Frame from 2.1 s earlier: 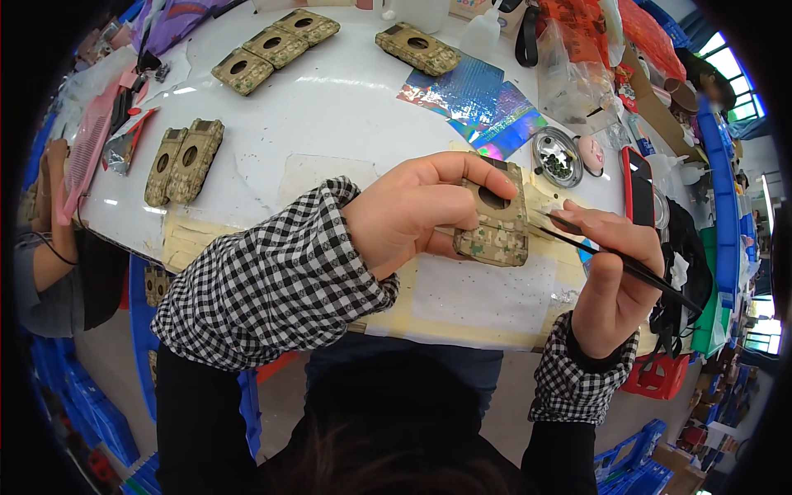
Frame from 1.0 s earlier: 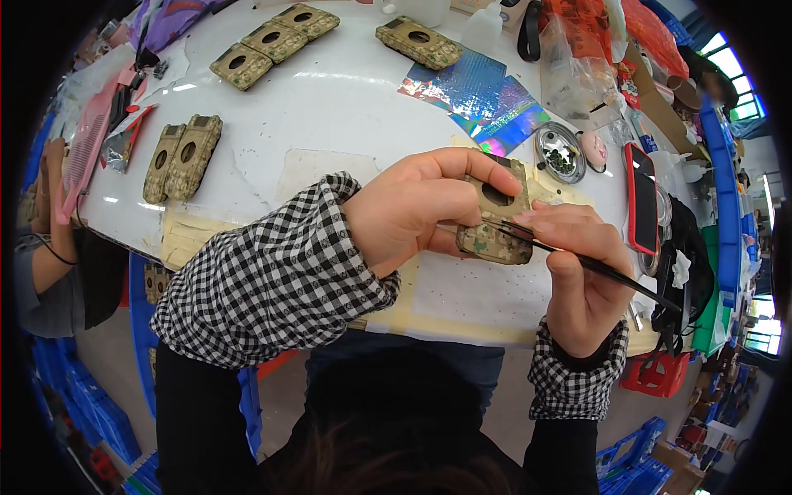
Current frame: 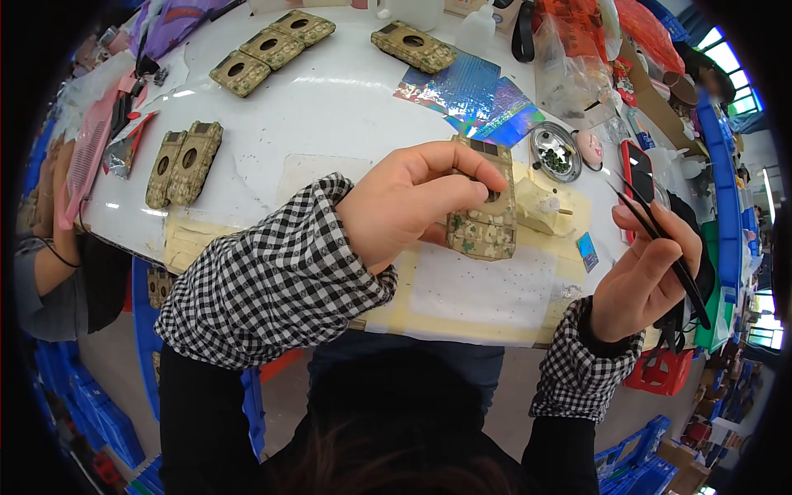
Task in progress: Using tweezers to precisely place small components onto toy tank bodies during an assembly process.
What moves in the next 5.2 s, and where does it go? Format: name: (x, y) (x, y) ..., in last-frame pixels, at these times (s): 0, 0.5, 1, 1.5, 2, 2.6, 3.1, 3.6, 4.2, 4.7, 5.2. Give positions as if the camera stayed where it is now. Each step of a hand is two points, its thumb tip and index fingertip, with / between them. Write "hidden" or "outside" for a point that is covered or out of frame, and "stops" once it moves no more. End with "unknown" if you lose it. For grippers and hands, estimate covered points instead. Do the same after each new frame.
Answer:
camouflage toy tank body: (483, 202) (476, 158) (466, 143) (462, 140) (462, 160) (475, 183) (475, 187) (475, 186) (474, 188) (477, 189) (480, 193)
black tweezers: (662, 241) (667, 229) (660, 234) (658, 245) (635, 258) (594, 251) (595, 248) (596, 245) (599, 248) (631, 259) (587, 235)
thin glue applicator needle: (564, 212) (564, 212) (564, 212) (564, 212) (564, 212) (563, 207) (565, 205) (566, 207) (569, 205) (588, 228) (540, 213)
left hand: (482, 191)/(496, 187) (478, 142)/(482, 146) (462, 123)/(472, 127) (450, 119)/(473, 117) (445, 136)/(472, 133) (457, 165)/(485, 157) (463, 174)/(487, 165) (463, 179)/(487, 166) (459, 183)/(486, 166) (467, 187)/(490, 169) unknown
right hand: (670, 241)/(654, 202) (660, 195)/(654, 177) (653, 197)/(650, 188) (657, 210)/(648, 201) (630, 209)/(632, 215) (568, 218)/(579, 206) (573, 215)/(584, 207) (576, 212)/(588, 204) (576, 213)/(588, 206) (591, 230)/(604, 215) (550, 211)/(554, 201)

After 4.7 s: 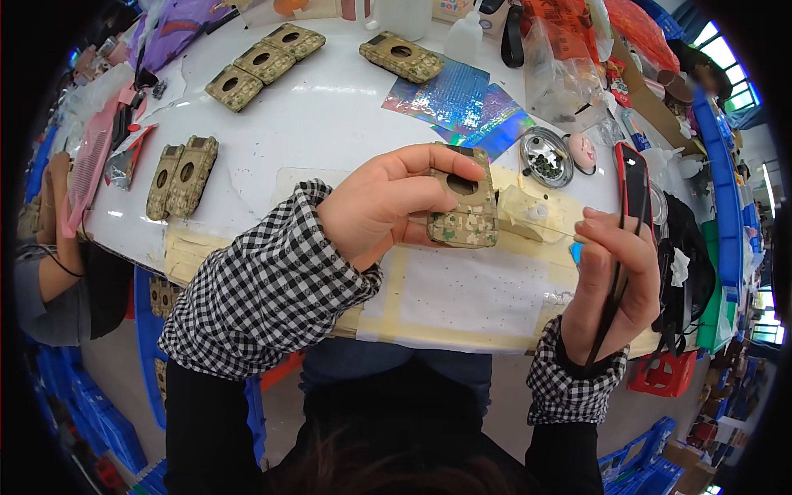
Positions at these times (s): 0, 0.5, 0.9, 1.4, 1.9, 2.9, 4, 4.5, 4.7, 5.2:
black tweezers: (620, 266) (574, 243) (572, 242) (604, 246) (589, 251) (586, 327) (587, 321) stops
thin glue applicator needle: (573, 236) (523, 222) (520, 221) (560, 220) (559, 212) (553, 217) stops
right hand: (578, 238)/(591, 222) (535, 220)/(539, 210) (531, 219)/(536, 209) (576, 216)/(571, 211) (568, 211)/(580, 205) (558, 326)/(560, 311) (562, 316)/(561, 316) stops

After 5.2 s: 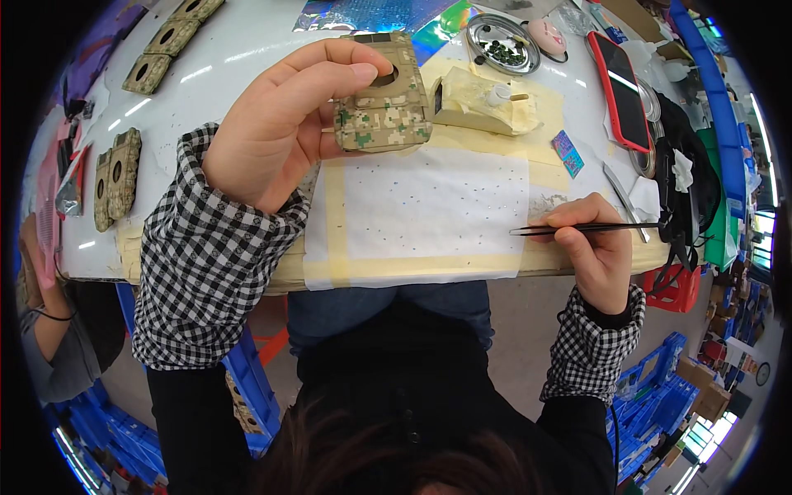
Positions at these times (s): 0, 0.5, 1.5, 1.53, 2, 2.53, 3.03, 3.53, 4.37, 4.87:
black tweezers: (589, 228) (586, 216) (587, 215) (587, 215) (625, 194) (544, 92) (537, 94) stops
left hand: (354, 64)/(380, 68) (353, 63)/(382, 68) (352, 63)/(380, 69) (352, 64)/(381, 69) (360, 70)/(385, 74) (367, 86)/(391, 65) (376, 89)/(396, 68) stops
right hand: (556, 229)/(556, 223) (557, 219)/(554, 217) (561, 216)/(558, 217) (561, 215)/(558, 217) (611, 185)/(596, 187) (488, 86)/(482, 79) (480, 91)/(476, 83) (473, 94)/(471, 85) (486, 92)/(480, 85) (469, 98)/(470, 88)

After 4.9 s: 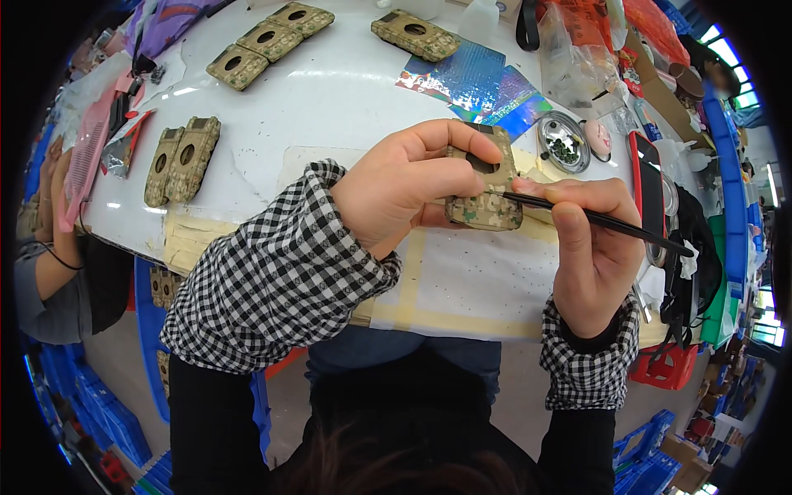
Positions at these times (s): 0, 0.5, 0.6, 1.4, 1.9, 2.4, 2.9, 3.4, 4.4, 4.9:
black tweezers: (592, 215) (591, 216) (591, 216) (590, 220) (588, 219) (588, 217) (586, 219) (586, 222) (586, 220) (599, 201)
right hand: (549, 207)/(549, 197) (549, 206)/(550, 197) (550, 205)/(552, 197) (545, 211)/(546, 198) (544, 210)/(545, 197) (546, 208)/(547, 195) (541, 211)/(544, 197) (538, 212)/(544, 200) (540, 211)/(544, 197) (585, 193)/(575, 179)

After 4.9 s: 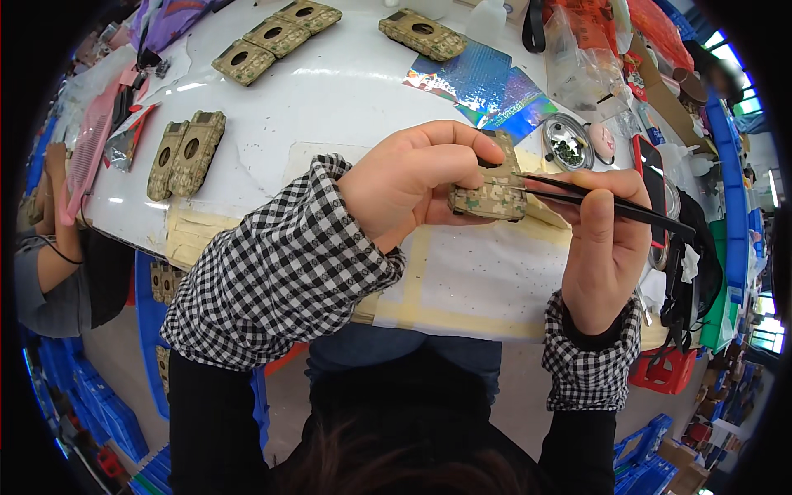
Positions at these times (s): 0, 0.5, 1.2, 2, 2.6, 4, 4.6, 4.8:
black tweezers: (604, 202) (653, 230) (609, 241) (603, 232) (599, 231) (609, 289) (603, 277) (602, 277)
thin glue applicator needle: hidden hidden (579, 202) (554, 211) (550, 208) (568, 194) stops
left hand: (477, 171)/(497, 156) (477, 168)/(492, 157) (478, 162)/(488, 164) (492, 190)/(499, 177) (493, 189)/(499, 177) (481, 166)/(484, 170) unknown
right hand: (591, 193)/(580, 180) (638, 212)/(622, 194) (588, 211)/(598, 201) (561, 209)/(571, 200) (558, 208)/(565, 199) (596, 282)/(590, 269) (591, 265)/(575, 266) (591, 264)/(574, 265)

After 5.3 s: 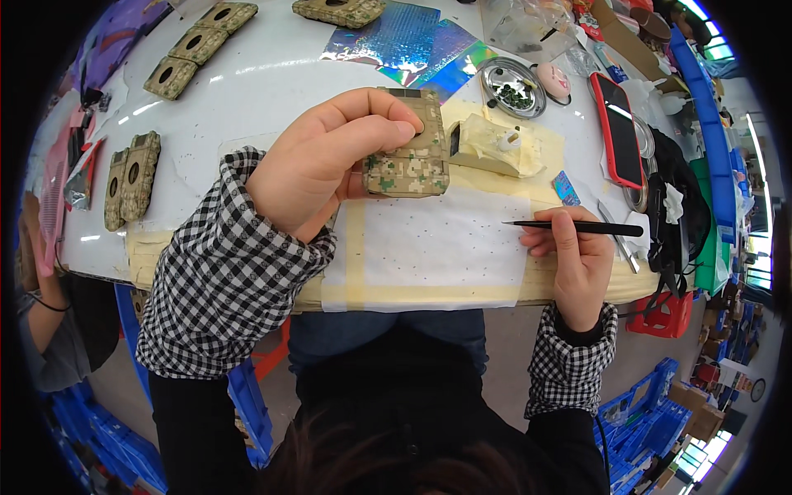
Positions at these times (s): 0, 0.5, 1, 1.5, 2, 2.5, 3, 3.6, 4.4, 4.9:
black tweezers: (574, 226) (586, 221) (602, 214) (547, 159) (543, 159) (544, 162) (546, 165) (545, 168) (546, 165) (542, 174)

